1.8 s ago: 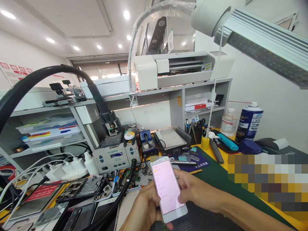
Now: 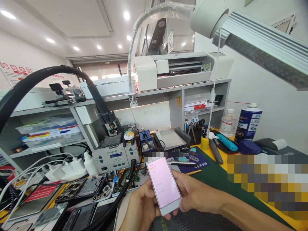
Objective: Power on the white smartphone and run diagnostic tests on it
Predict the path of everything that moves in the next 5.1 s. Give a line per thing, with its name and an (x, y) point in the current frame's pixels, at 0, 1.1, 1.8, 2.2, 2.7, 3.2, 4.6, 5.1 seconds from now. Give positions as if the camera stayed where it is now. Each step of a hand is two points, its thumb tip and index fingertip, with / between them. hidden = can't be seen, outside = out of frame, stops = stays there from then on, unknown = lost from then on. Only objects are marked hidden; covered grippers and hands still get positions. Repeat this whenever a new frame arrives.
left hand: (156, 193)/(166, 176) (156, 189)/(165, 174) (159, 191)/(166, 176) (160, 184)/(165, 174) (161, 181)/(165, 175) (161, 195)/(166, 175) (160, 180)/(168, 178) (162, 183)/(168, 177)
right hand: (181, 217)/(156, 177) (181, 219)/(156, 179) (180, 217)/(157, 178) (180, 217)/(156, 177) (180, 219)/(155, 177) (180, 215)/(156, 179) (177, 205)/(157, 176) (178, 205)/(158, 176)

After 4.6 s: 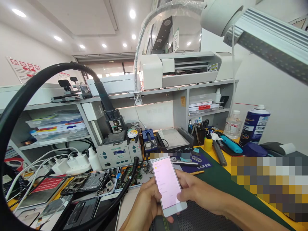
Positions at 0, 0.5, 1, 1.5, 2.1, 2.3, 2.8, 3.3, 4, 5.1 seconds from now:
left hand: (163, 179)/(171, 177) (165, 182)/(171, 176) (167, 190)/(171, 176) (166, 184)/(171, 177) (163, 196)/(171, 175) (162, 195)/(169, 173) (162, 193)/(169, 174) (161, 192)/(170, 177) (161, 191)/(170, 178) (159, 186)/(168, 177)
right hand: (180, 204)/(160, 174) (182, 204)/(161, 174) (185, 210)/(160, 176) (184, 211)/(161, 177) (185, 217)/(160, 176) (185, 219)/(160, 177) (183, 218)/(160, 177) (184, 220)/(159, 175) (182, 220)/(159, 175) (182, 219)/(159, 172)

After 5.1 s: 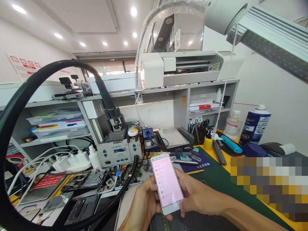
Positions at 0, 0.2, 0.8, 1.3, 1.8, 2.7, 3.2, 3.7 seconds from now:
left hand: (160, 184)/(168, 175) (160, 184)/(169, 177) (160, 183)/(170, 177) (160, 184)/(168, 175) (160, 184)/(168, 176) (160, 183)/(170, 178) (162, 185)/(169, 177) (168, 195)/(172, 178)
right hand: (181, 217)/(159, 171) (182, 217)/(160, 170) (182, 216)/(160, 171) (181, 218)/(160, 171) (183, 219)/(159, 174) (177, 211)/(160, 176) (175, 194)/(162, 175) (173, 191)/(162, 175)

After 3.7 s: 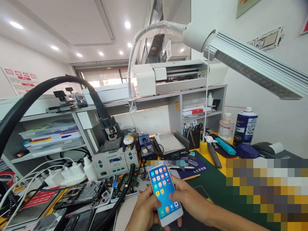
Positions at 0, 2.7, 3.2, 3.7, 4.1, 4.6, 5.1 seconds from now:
white smartphone: (165, 194) hidden hidden (164, 198) (165, 200) stops

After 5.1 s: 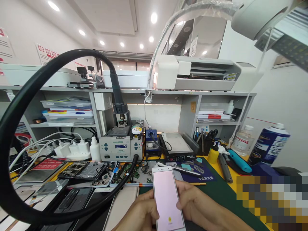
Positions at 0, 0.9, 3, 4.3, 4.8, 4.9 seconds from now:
white smartphone: (167, 201) (167, 198) (162, 180) (168, 198) stops
right hand: (180, 211)/(160, 186) (178, 195)/(160, 185) (167, 195)/(171, 192) (179, 196)/(162, 190) (176, 192)/(160, 188) (175, 191)/(160, 191)

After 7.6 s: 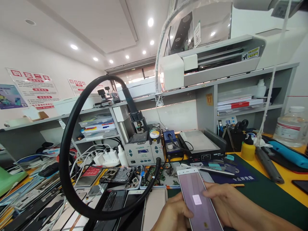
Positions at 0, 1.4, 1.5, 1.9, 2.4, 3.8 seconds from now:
right hand: (205, 195)/(187, 186) (205, 195)/(188, 190) (205, 195)/(189, 191) (206, 196)/(189, 190) (207, 197)/(190, 192) (206, 197)/(188, 189)

